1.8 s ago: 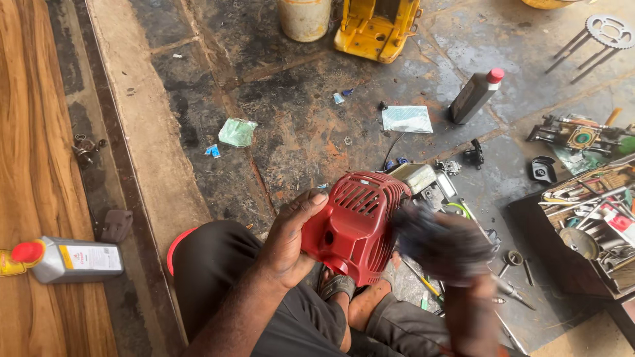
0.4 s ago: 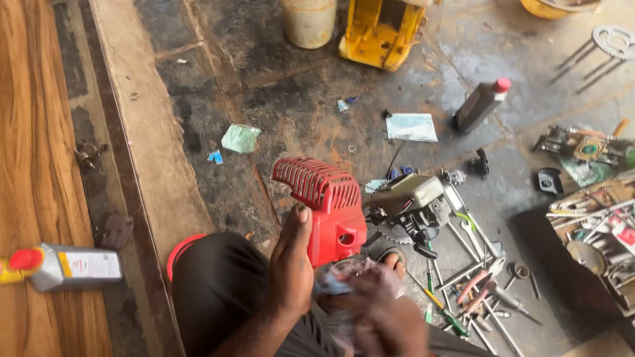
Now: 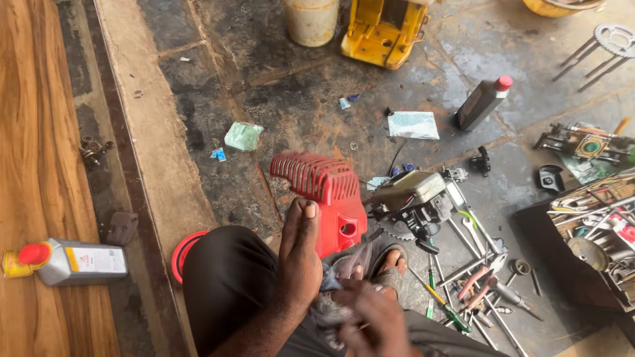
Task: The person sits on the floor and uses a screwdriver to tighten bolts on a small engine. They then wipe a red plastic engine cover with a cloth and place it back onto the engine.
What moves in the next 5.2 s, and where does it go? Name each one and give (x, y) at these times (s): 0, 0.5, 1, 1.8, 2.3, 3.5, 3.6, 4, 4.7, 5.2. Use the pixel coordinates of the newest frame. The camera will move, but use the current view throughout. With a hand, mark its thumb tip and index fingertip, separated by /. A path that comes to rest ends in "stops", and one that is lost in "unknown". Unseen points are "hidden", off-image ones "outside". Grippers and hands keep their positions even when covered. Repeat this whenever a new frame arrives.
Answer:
red plastic engine cover: (323, 200) (343, 199) (394, 230) (383, 221) (387, 253) (332, 197) (333, 200) (353, 207) (445, 277) (487, 208)
grey cleaning cloth: (342, 293) (383, 268) (417, 256) hidden hidden (344, 252) (350, 260) (381, 225) (466, 308) (466, 308)
left hand: (309, 209)/(325, 212) (371, 244)/(364, 245) (406, 292)/(401, 269) (380, 249)/(378, 248) (348, 227)/(355, 243) (302, 205)/(335, 204) (300, 208)/(344, 202) (330, 214)/(353, 214) (436, 272)/(443, 269) (441, 164)/(433, 176)
right hand: (350, 312)/(338, 291) (377, 291)/(383, 259) (416, 265)/(426, 225) (391, 227)/(394, 195) (388, 216)/(394, 181) (364, 268)/(359, 252) (371, 272)/(359, 257) (381, 249)/(392, 227) (463, 352)/(511, 257) (468, 247)/(526, 182)

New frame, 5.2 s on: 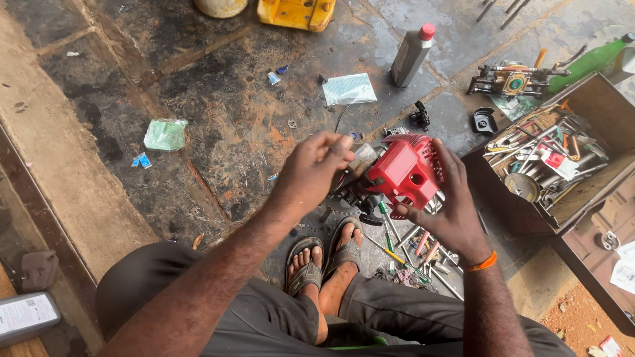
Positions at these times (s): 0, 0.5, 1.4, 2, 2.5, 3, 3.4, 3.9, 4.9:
red plastic engine cover: (407, 172) (380, 170) (378, 171) (366, 176) (367, 174) (382, 173) (376, 180) stops
grey cleaning cloth: (399, 277) (399, 277) (399, 277) (399, 277) (399, 277) (385, 279) (390, 243) (382, 202) (389, 198)
small engine with fuel tank: (361, 178) (350, 185) (357, 191) (348, 197) (354, 198) (384, 197) (367, 204) (377, 206) (383, 202)
left hand: (351, 136)/(351, 149) (341, 159)/(332, 158) (360, 177)/(344, 155) (352, 180)/(337, 159) (352, 178)/(342, 150) (381, 178)/(367, 134) (396, 160)/(380, 137) (402, 165)/(381, 141) (403, 159)/(381, 139)
right hand: (395, 213)/(438, 138) (368, 208)/(406, 139) (421, 158)/(412, 149) (392, 177)/(380, 171) (399, 170)/(389, 161) (386, 270)/(398, 264) (390, 229)/(392, 226) (380, 191)/(378, 192) (402, 187)/(405, 186)

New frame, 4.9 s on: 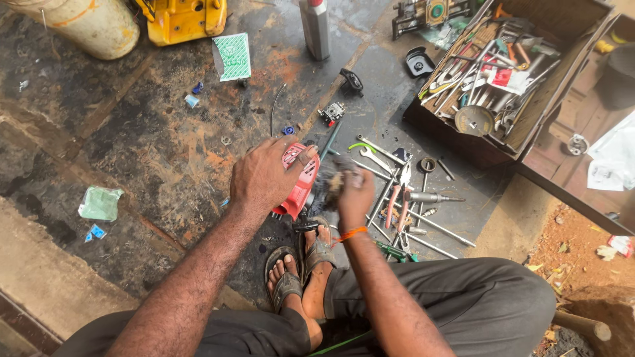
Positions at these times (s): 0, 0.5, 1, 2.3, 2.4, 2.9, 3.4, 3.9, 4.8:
red plastic engine cover: (298, 180) (300, 178) (300, 177) (299, 177) (296, 176) (296, 177) (296, 177) (295, 176) (278, 179)
grey cleaning cloth: (332, 186) (323, 174) (323, 191) (332, 188) (320, 187) (334, 191) (335, 184) (405, 206) (386, 252)
small engine with fuel tank: (310, 203) (301, 207) (302, 207) (304, 207) (301, 208) (302, 207) (299, 205) (295, 206) (273, 210)
left hand: (312, 154)/(290, 138) (312, 150)/(290, 135) (311, 147)/(291, 135) (307, 149)/(290, 137) (305, 146)/(287, 136) (307, 148)/(287, 133) (307, 151)/(287, 134) (310, 148)/(287, 130) (275, 187)/(256, 162)
right hand: (344, 169)/(347, 167) (322, 182)/(323, 168) (317, 188)/(319, 181) (342, 174)/(342, 158) (318, 167)/(319, 168) (349, 163)/(348, 163) (345, 140)/(335, 143) (420, 178)/(415, 183) (294, 186)/(289, 159)

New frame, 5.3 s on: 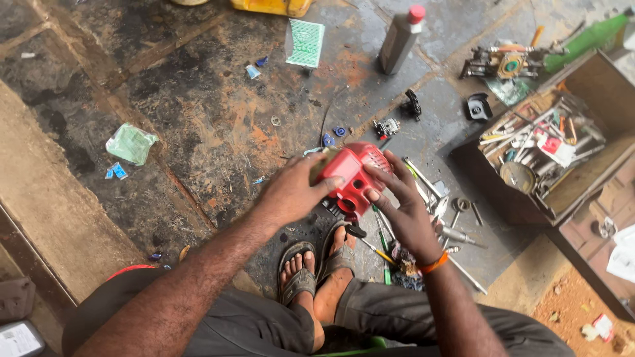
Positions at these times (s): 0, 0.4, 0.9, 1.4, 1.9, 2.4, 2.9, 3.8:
red plastic engine cover: (353, 178) (354, 177) (321, 150) (307, 145) (291, 130) (309, 148) (342, 164) (379, 186)
small engine with fuel tank: (342, 206) (341, 202) (321, 187) (309, 180) (292, 164) (322, 182) (356, 200) (327, 180)
left hand: (338, 183)/(317, 157) (337, 181)/(302, 125) (327, 173)/(305, 111) (313, 164)/(295, 109) (294, 135)/(271, 97) (324, 169)/(297, 107) (366, 201)/(333, 129) (189, 317)/(186, 285)
right hand: (371, 196)/(369, 172) (414, 233)/(416, 221) (385, 253)/(388, 235) (377, 249)/(381, 231) (378, 247)/(382, 232) (375, 245)/(380, 231) (379, 246)/(383, 234) (435, 312)/(426, 299)

